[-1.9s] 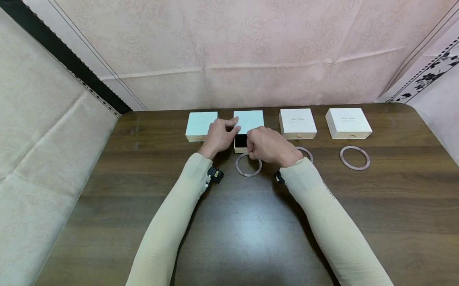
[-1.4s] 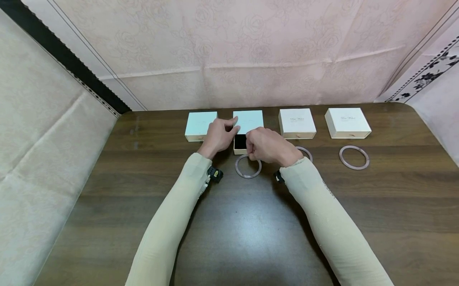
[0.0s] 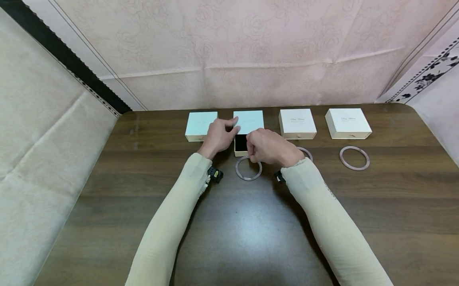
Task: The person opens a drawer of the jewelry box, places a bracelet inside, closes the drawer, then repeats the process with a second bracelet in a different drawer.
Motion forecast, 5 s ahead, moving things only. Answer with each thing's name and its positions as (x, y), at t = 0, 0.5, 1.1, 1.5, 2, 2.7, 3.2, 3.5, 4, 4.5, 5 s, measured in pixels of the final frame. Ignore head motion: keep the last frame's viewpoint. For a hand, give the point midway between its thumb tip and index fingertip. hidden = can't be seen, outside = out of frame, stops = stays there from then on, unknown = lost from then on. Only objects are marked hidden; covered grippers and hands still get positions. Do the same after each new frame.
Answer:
right hand: (252, 159) (251, 160) (252, 161) (251, 161) (252, 162) (251, 162) (249, 163) (249, 165) (249, 176) (249, 182) (254, 183)

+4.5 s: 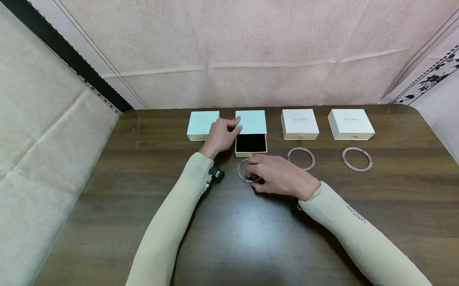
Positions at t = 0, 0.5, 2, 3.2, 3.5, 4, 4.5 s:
pale purple bangle bracelet: (250, 171) (251, 171) (251, 171) (251, 162) (251, 160) (249, 157) (250, 155)
right hand: (251, 183) (256, 184) (255, 184) (256, 175) (256, 173) (253, 169) (253, 165)

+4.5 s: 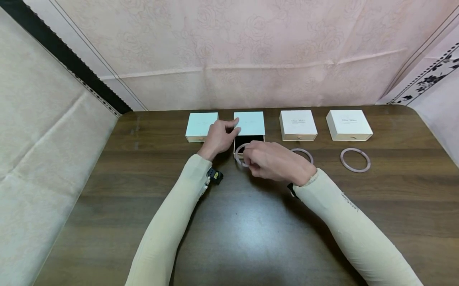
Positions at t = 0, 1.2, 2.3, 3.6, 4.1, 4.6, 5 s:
pale purple bangle bracelet: (248, 156) (248, 149) (249, 144) stops
right hand: (252, 166) (251, 158) (248, 154) (249, 151) (248, 152) (248, 151) (246, 155)

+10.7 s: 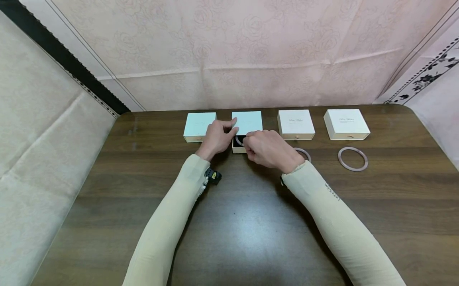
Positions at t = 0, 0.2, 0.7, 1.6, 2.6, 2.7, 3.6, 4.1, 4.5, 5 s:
right hand: (252, 152) (252, 152) (252, 150) (251, 149) (251, 147) (251, 147) (250, 144) stops

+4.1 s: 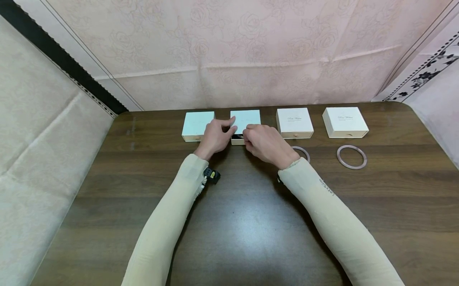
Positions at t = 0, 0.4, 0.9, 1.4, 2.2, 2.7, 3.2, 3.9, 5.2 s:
right hand: (249, 143) (248, 142) (248, 142) (248, 141) (249, 141) (248, 140) (248, 140) (247, 141) (256, 137)

